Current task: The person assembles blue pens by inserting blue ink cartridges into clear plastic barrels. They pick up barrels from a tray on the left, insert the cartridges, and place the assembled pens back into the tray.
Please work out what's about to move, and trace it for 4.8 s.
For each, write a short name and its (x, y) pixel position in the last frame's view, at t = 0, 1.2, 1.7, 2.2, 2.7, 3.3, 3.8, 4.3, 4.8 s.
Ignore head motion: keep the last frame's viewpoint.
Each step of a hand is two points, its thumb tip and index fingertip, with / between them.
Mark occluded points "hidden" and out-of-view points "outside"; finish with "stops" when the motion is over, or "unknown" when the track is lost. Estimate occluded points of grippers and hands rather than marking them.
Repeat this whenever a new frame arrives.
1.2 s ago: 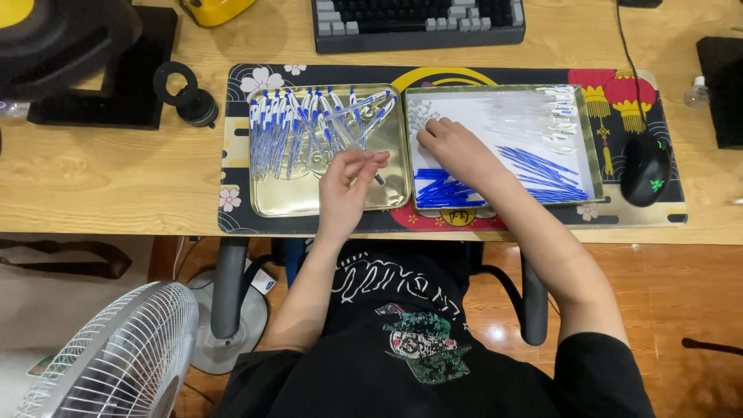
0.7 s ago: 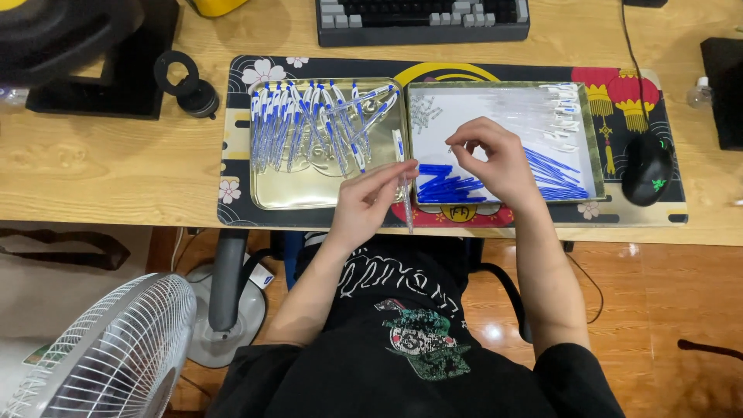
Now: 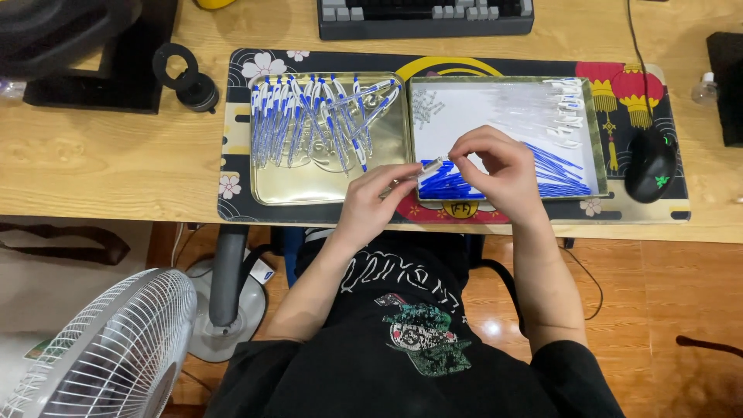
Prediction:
thin blue ink cartridge: hidden hidden (534, 162) (474, 181) hidden hidden hidden hidden hidden
blue plastic pen plunger: hidden hidden hidden hidden hidden (444, 162) (481, 139) (457, 158) (451, 163)
left hand: (416, 183)/(421, 166) (420, 186)/(420, 160) (419, 184)/(420, 162) (414, 182)/(422, 167) (417, 182)/(425, 168) (404, 173)/(411, 158) (406, 176)/(413, 160) (404, 177)/(411, 164) (400, 176)/(403, 151)
right hand: (452, 161)/(451, 154) (528, 171)/(534, 167) (539, 149)/(539, 137) (462, 177)/(453, 174) (450, 160)/(450, 136) (445, 163)/(442, 155) (460, 155)/(473, 132) (441, 162)/(447, 155) (473, 164)/(480, 124)

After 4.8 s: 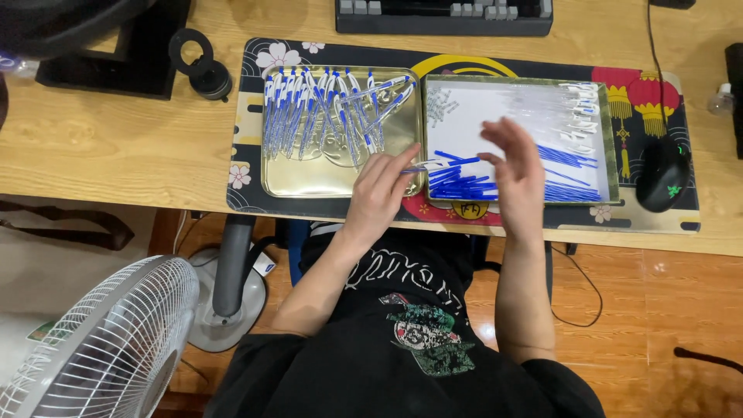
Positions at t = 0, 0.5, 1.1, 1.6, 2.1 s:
clear pen barrel with white clip: (421, 167) (421, 166) (435, 163) (434, 171) (449, 178)
left hand: (412, 172)/(417, 148) (415, 172)/(424, 157) (428, 168)/(440, 155) (425, 174)/(436, 166) (427, 178)/(428, 167)
right hand: (488, 164)/(497, 124) (561, 183)/(552, 120) (577, 188)/(582, 127) (511, 180)/(511, 142) (488, 190)/(491, 166)

